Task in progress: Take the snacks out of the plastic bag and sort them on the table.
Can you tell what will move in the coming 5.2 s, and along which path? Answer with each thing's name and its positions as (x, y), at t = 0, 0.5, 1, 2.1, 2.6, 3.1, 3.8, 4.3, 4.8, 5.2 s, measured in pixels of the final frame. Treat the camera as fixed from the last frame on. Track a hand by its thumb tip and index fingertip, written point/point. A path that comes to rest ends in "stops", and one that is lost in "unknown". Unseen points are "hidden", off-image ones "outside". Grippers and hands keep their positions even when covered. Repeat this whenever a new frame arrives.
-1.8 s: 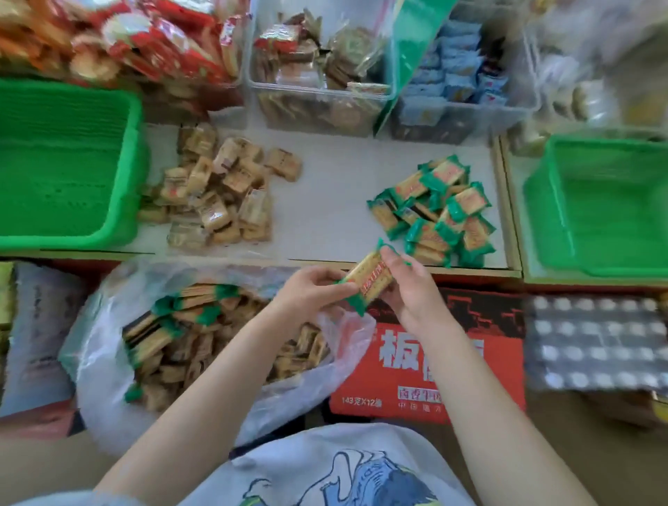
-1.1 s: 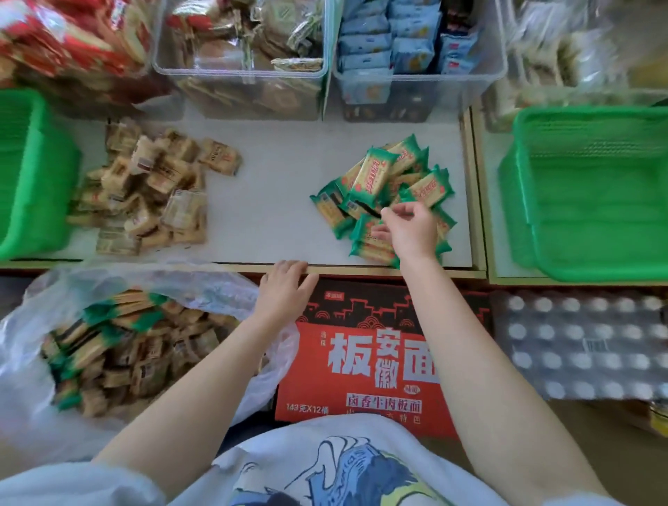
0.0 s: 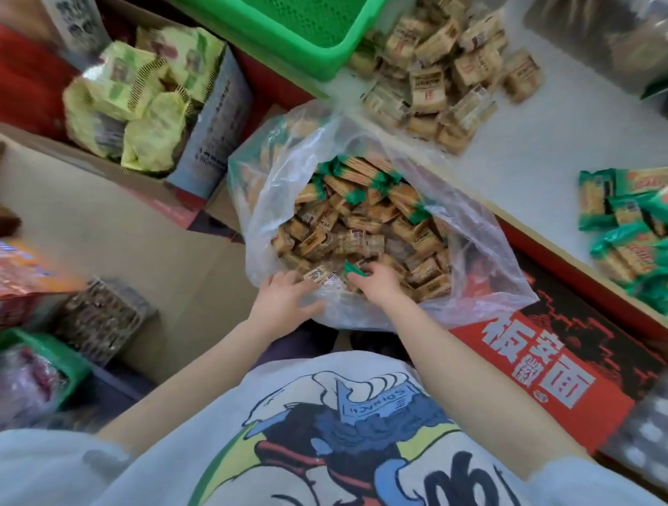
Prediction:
green-edged cracker packet: (356, 271) (381, 230) (577, 239) (562, 199) stops
tan wrapped biscuit packet: hidden hidden hidden hidden hidden (357, 250) (495, 121) (469, 78) stops
left hand: (323, 301)/(314, 288) (368, 224)/(363, 227) (546, 209)/(539, 204) (337, 312)/(314, 301) (319, 309)/(302, 304) (334, 292)/(319, 286) (427, 156)/(415, 139) (409, 183)/(405, 150) (305, 291)/(297, 296) (305, 294)/(302, 289)
right hand: (348, 272)/(361, 269) (392, 244)/(401, 233) (604, 250)/(595, 257) (371, 274)/(374, 271) (324, 292)/(347, 279) (357, 244)/(363, 241) (503, 127)/(499, 145) (472, 130)/(493, 120) (325, 267)/(330, 258) (311, 268)/(318, 266)

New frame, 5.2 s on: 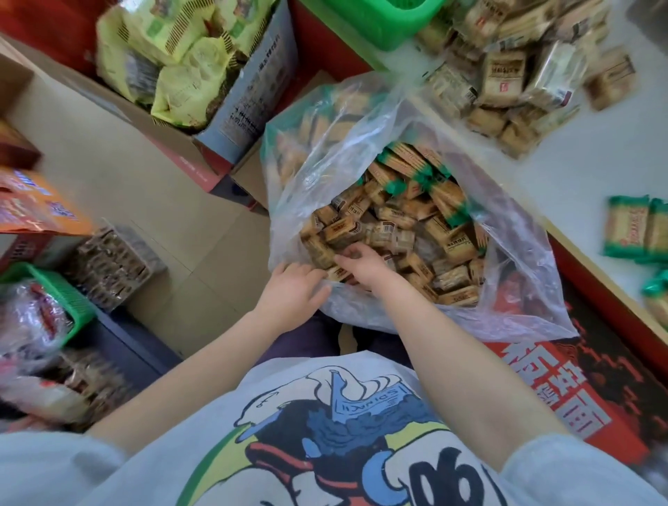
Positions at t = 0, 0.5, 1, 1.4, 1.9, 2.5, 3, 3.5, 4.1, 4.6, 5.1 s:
tan wrapped biscuit packet: (340, 271) (419, 233) (562, 190) (595, 150) (581, 109) (591, 88) stops
tan wrapped biscuit packet: hidden hidden hidden hidden hidden hidden (422, 262) (418, 265) (625, 298) (625, 192) (559, 140)
left hand: (327, 283)/(322, 275) (415, 264)/(420, 214) (585, 156)/(548, 187) (478, 179)/(474, 142) (471, 187)/(469, 142) (475, 185)/(471, 143) (372, 278)/(369, 280) (380, 273)/(380, 276) (647, 281)/(634, 277) (539, 215)/(519, 170) (538, 222)/(519, 172)
right hand: (335, 255)/(343, 255) (437, 225)/(440, 221) (585, 189)/(569, 202) (593, 158)/(609, 167) (574, 127)/(566, 126) (570, 128)/(575, 128) (426, 255)/(425, 251) (431, 250)/(434, 242) (628, 300)/(606, 297) (626, 203)/(608, 203) (557, 166)/(558, 149)

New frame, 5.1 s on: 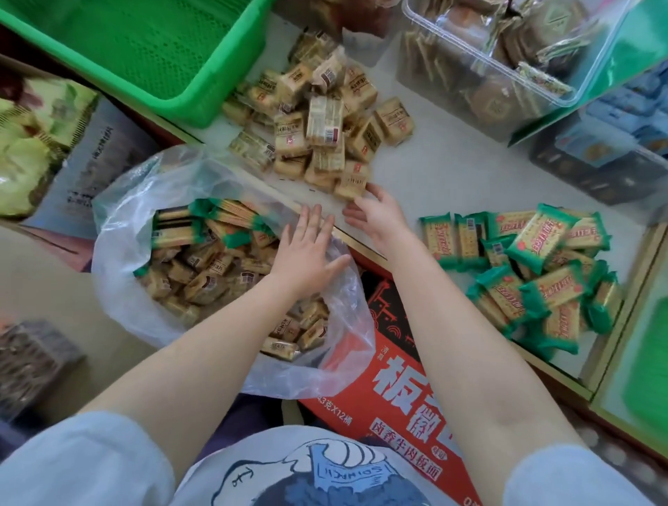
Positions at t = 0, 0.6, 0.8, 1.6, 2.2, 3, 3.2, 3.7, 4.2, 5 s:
tan wrapped biscuit packet: (280, 348) (280, 348) (270, 344) (267, 255) (360, 166) stops
tan wrapped biscuit packet: hidden hidden hidden (276, 327) (276, 327) (271, 321) (269, 320) (258, 264) (319, 108) (313, 104)
left hand: (348, 251)/(329, 211) (248, 348)/(245, 353) (251, 373)/(244, 365) (249, 233)/(259, 233) (292, 226)/(288, 195) (232, 333)/(230, 326) (234, 343)/(233, 327) (243, 250)/(242, 244) (260, 165)/(259, 163) (209, 345)/(214, 338)
right hand: (356, 201)/(363, 187) (269, 318)/(269, 319) (270, 353)/(279, 341) (280, 237)/(268, 246) (364, 178)/(376, 175) (263, 309)/(274, 300) (261, 328)/(271, 311) (255, 264)/(267, 253) (301, 125)/(338, 110) (249, 331)/(262, 324)

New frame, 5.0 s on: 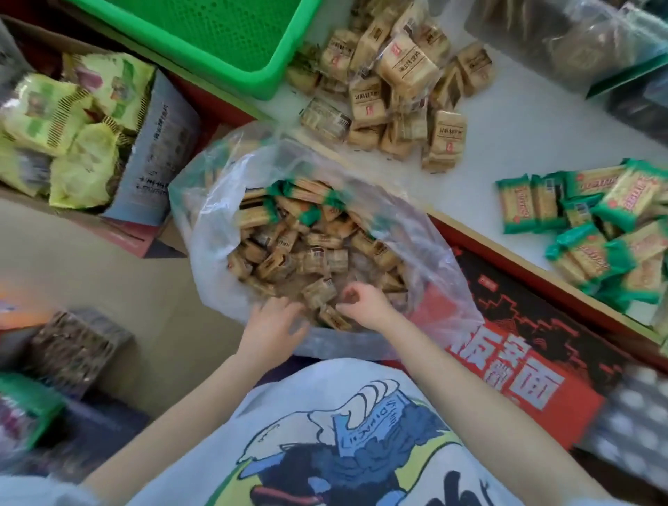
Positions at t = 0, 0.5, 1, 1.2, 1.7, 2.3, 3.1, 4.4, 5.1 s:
tan wrapped biscuit packet: (335, 317) (331, 298) (359, 212) (375, 179) (448, 36) stops
tan wrapped biscuit packet: (318, 292) (318, 292) (318, 292) (318, 292) (318, 292) (315, 293) (359, 250) (444, 101) (444, 101)
left hand: (305, 324)/(298, 316) (313, 312)/(307, 304) (353, 179)/(368, 190) (361, 136)/(375, 155) (350, 194)/(335, 174) (286, 327)/(282, 325) (356, 268)/(347, 224) (321, 265)/(313, 256) (298, 360)/(274, 358)
right hand: (333, 307)/(342, 300) (333, 295)/(337, 290) (393, 211)/(392, 203) (398, 172)/(390, 186) (424, 91)/(419, 98) (316, 295)/(336, 279) (372, 235)/(359, 246) (342, 250)/(343, 255) (288, 337)/(306, 322)

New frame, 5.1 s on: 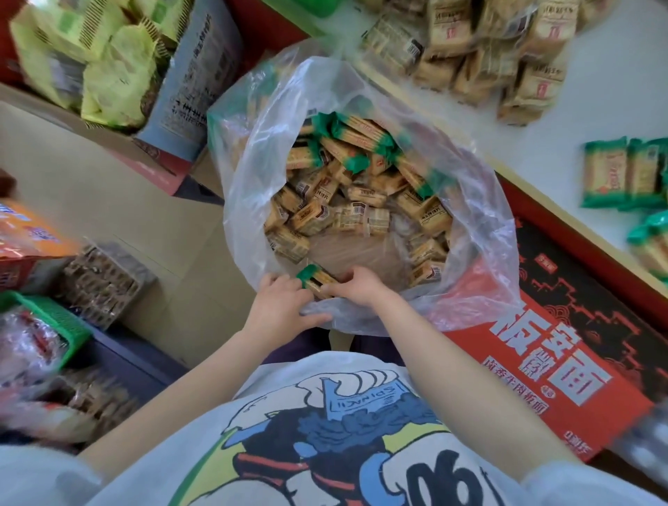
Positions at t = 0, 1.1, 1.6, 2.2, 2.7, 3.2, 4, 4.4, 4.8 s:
green-edged cracker packet: (318, 281) (584, 230) outside outside stops
tan wrapped biscuit packet: (427, 273) hidden hidden hidden (428, 277) (407, 228) (547, 61) outside outside
left hand: (329, 314)/(304, 311) (626, 215)/(606, 184) (599, 233)/(580, 204) (392, 249)/(387, 252) (379, 285)/(374, 292) (379, 206)/(392, 216) (452, 133)/(439, 97) (443, 149)/(431, 103) (404, 226)/(390, 222)
right hand: (319, 290)/(338, 279) (633, 252)/(617, 264) outside (452, 237)/(450, 244) (430, 288)/(438, 268) (427, 225)/(425, 211) (574, 54)/(545, 82) (573, 30)/(573, 20) (441, 229)/(433, 229)

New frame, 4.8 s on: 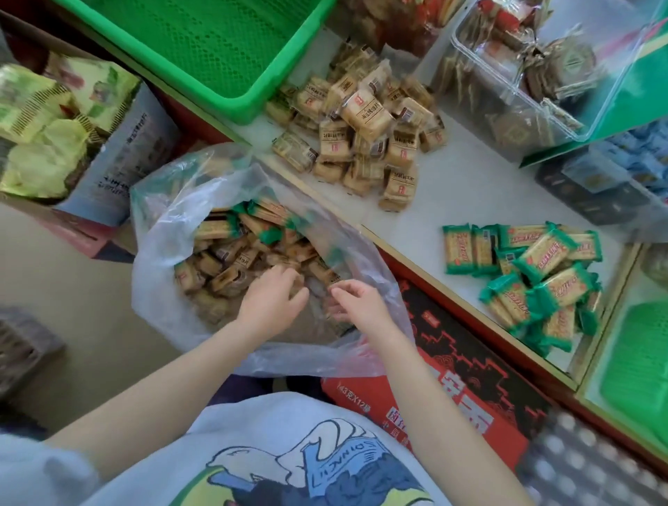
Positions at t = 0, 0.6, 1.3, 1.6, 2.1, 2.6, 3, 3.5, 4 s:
tan wrapped biscuit packet: (340, 316) (338, 319) (336, 304) (364, 285) (437, 238) (354, 199) stops
left hand: (305, 290)/(296, 286) (314, 341)/(301, 361) (315, 316)/(313, 311) (356, 283)/(353, 274) (358, 237)/(345, 212) (344, 252)/(337, 202) (337, 250)/(332, 221) (355, 322)/(343, 323) (341, 328)/(337, 332)
right hand: (335, 293)/(328, 293) (342, 303)/(345, 301) (342, 301)/(344, 308) (385, 299)/(392, 270) (426, 249)/(442, 236) (368, 209)/(375, 207) (357, 296)/(352, 294) (359, 305)/(355, 294) (365, 302)/(364, 298)

